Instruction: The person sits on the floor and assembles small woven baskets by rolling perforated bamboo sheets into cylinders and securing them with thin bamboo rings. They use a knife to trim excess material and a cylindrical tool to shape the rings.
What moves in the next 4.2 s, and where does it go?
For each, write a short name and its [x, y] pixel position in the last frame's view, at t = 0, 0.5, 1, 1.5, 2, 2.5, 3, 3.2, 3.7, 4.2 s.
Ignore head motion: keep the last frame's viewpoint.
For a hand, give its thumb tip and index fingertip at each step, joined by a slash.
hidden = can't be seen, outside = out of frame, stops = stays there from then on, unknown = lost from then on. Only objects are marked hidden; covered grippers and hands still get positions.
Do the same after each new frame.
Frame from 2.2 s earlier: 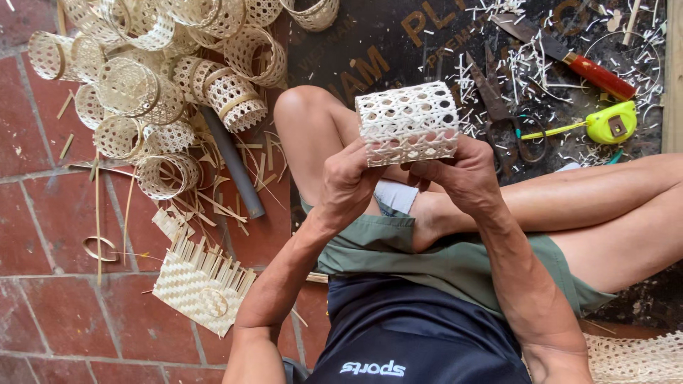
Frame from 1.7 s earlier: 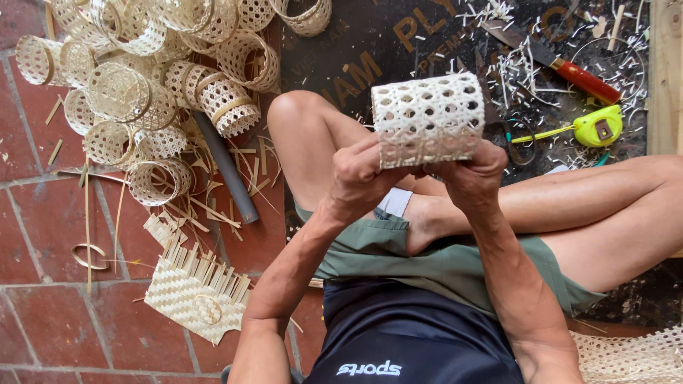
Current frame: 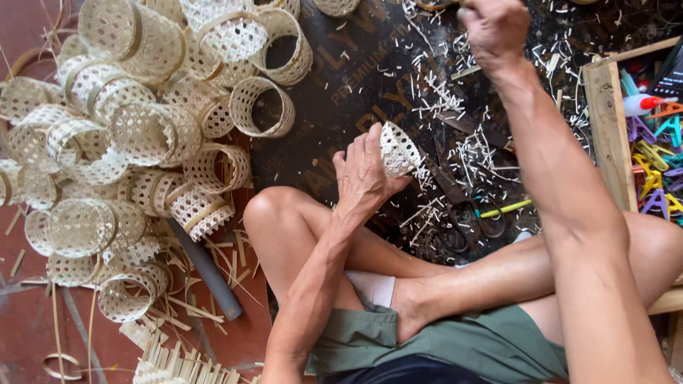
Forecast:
woven bamboo cylinder: [396, 150] [398, 167] [417, 186] [424, 189] [419, 188] [415, 184] [433, 196] [447, 206] [447, 220] [448, 216]
thin bamboo ring: hidden [516, 150] [440, 219] [457, 189] [449, 171] [468, 191] [494, 227] [469, 230] [456, 226] [448, 203]
left hand: [405, 179]/[376, 124] [404, 194]/[379, 140] [431, 205]/[387, 165] [433, 209]/[399, 170] [422, 211]/[399, 161] [419, 206]/[396, 164] [438, 214]/[415, 176] [451, 222]/[424, 187] [459, 234]/[418, 198] [454, 228]/[427, 199]
right hand: [470, 3]/[467, 8] [572, 163]/[561, 144] [482, 237]/[483, 216] [486, 198]/[476, 188] [476, 184]/[461, 182] [502, 207]/[498, 194] [537, 254]/[529, 240] [511, 255]/[509, 239] [496, 244]/[494, 233] [483, 196]/[479, 188]

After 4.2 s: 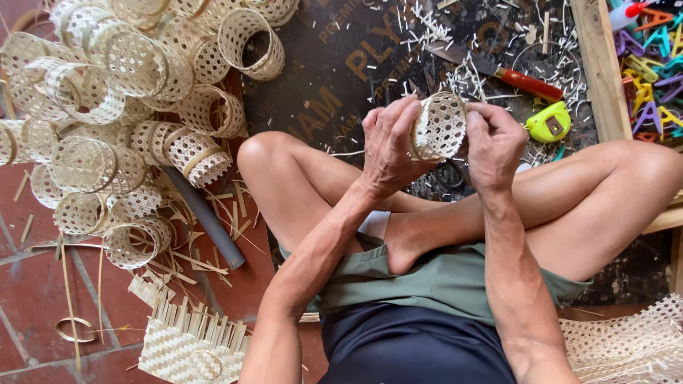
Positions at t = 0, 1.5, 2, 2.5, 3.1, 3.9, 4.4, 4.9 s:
woven bamboo cylinder: [438, 127] [407, 110] [388, 101] [385, 114] [390, 112] [385, 85] [386, 95] [387, 90]
thin bamboo ring: [440, 126] [413, 105] [406, 97] [401, 106] [407, 105] [385, 91] stops
left hand: [446, 146]/[415, 102] [409, 136]/[379, 77] [375, 122]/[381, 118] [373, 122]/[379, 118] [379, 121]/[385, 117] [390, 111]/[390, 113] [413, 131]/[410, 104] [352, 87]/[349, 76]
right hand: [473, 112]/[469, 106] [412, 126]/[430, 83] [412, 128]/[422, 118] [411, 126]/[418, 123] [414, 125]/[423, 126] outside outside unknown

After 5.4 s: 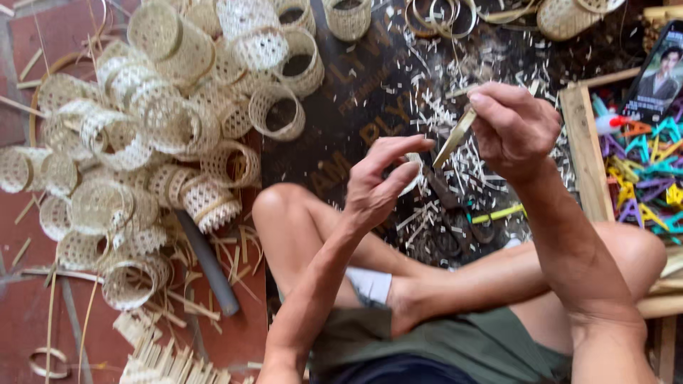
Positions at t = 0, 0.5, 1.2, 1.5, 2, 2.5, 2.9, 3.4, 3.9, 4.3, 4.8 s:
thin tan bamboo ring: [455, 137] [449, 263] [394, 247] [255, 281] [237, 309] [220, 333] stops
pale bamboo ring: hidden hidden hidden hidden [454, 8] [462, 196] [447, 241] [422, 218] [403, 184] [396, 173] [396, 167]
left hand: [412, 170]/[417, 149] [456, 251]/[448, 235] [396, 263]/[391, 240] [259, 288]/[259, 284] [228, 346]/[194, 340] [407, 199]/[422, 185] [415, 265]/[419, 256] [393, 230]/[394, 205] [381, 173]/[376, 159] [376, 173]/[366, 152] [377, 159]/[376, 155]
right hand: [473, 99]/[478, 93] [455, 236]/[454, 224] [409, 203]/[405, 199] [423, 86]/[419, 75] [446, 31]/[448, 41] [512, 212]/[491, 201] [494, 206]/[455, 210] [446, 203]/[443, 190] [421, 161]/[420, 156] [411, 151]/[409, 144] [403, 140]/[405, 139]

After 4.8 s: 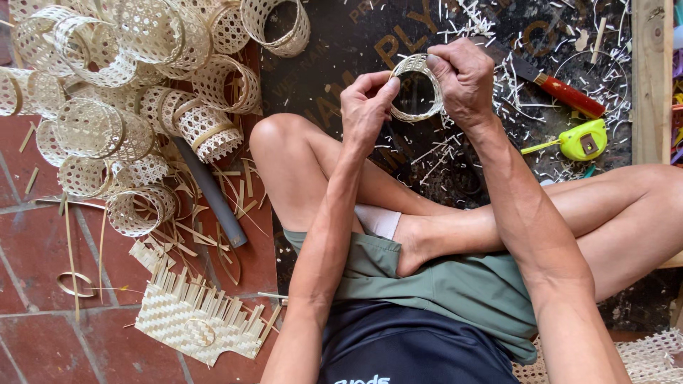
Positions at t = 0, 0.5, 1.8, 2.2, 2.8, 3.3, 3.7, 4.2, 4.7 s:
woven bamboo cylinder: [415, 89] [415, 88] [433, 207] [423, 216] [420, 227] [445, 235] outside outside outside
thin bamboo ring: hidden hidden [434, 235] [424, 242] [420, 253] [452, 260] hidden hidden hidden
pale bamboo ring: [415, 90] [415, 87] [435, 179] [426, 182] [422, 193] [438, 209] outside outside outside
left hand: [393, 80]/[393, 76] [386, 75]/[383, 56] [411, 244]/[438, 207] [395, 256]/[424, 226] [394, 270]/[416, 238] [429, 226]/[430, 216] outside/[387, 0] outside [401, 112]/[400, 97]
right hand: [426, 53]/[429, 52] [444, 43]/[442, 55] [463, 202]/[451, 110] [451, 207]/[438, 120] [450, 216]/[427, 127] [461, 219]/[420, 153] [520, 94]/[530, 55] [679, 257]/outside [595, 359]/[621, 370]

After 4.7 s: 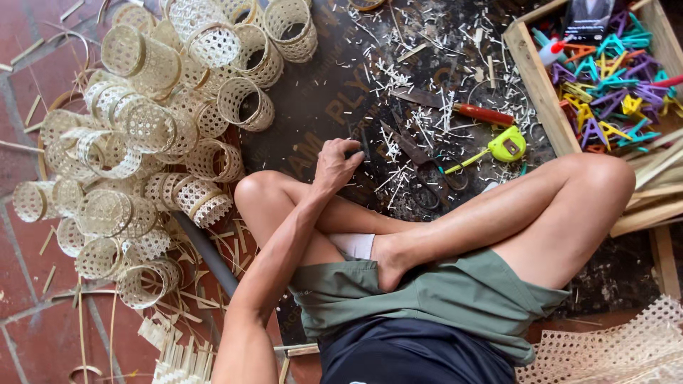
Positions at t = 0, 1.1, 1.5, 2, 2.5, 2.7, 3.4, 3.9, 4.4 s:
flat perforated bamboo strip: hidden outside outside [402, 175] [270, 174] [277, 167] [298, 175] [269, 171] [268, 148]
dark metal scissors: [423, 162] [423, 162] [423, 162] [423, 162] [423, 162] [423, 162] [423, 162] [423, 162] [406, 166]
left hand: [360, 155]/[357, 144] [339, 159]/[336, 148] [354, 156]/[354, 146] [416, 180]/[420, 171] [355, 160]/[359, 157] [342, 159]/[348, 156] [367, 171]/[370, 161] [343, 153]/[349, 144] [335, 132]/[341, 123]
right hand: [615, 351]/[644, 357] outside outside [424, 206]/[419, 189] [376, 230]/[370, 233] [417, 178]/[424, 161] [382, 150]/[390, 153] [433, 181]/[435, 152] [401, 184]/[409, 172]

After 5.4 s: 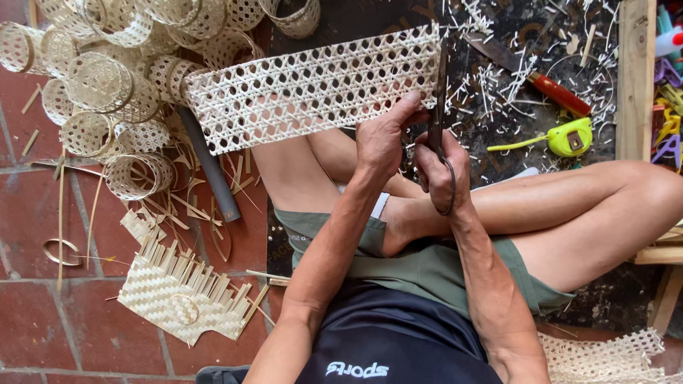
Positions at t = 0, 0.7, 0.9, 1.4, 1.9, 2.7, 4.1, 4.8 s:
flat perforated bamboo strip: [315, 91] [336, 105] [350, 93] [368, 92] [339, 105] [330, 91] [344, 36] [338, 35]
dark metal scissors: [439, 126] [454, 121] [464, 102] [468, 109] [467, 111] [464, 114] [489, 111] [494, 103]
left hand: [410, 100]/[414, 94] [420, 125]/[423, 126] [410, 119]/[416, 119] [421, 140]/[428, 132] [435, 138]/[442, 126] [401, 105]/[404, 101] [423, 74]/[424, 70] [382, 96]/[386, 110]
right hand: [422, 149]/[420, 146] [436, 147]/[431, 140] [449, 132]/[454, 116] [463, 116]/[472, 108] [490, 107]/[507, 85] [474, 145]/[489, 120] [471, 121]/[481, 113] outside

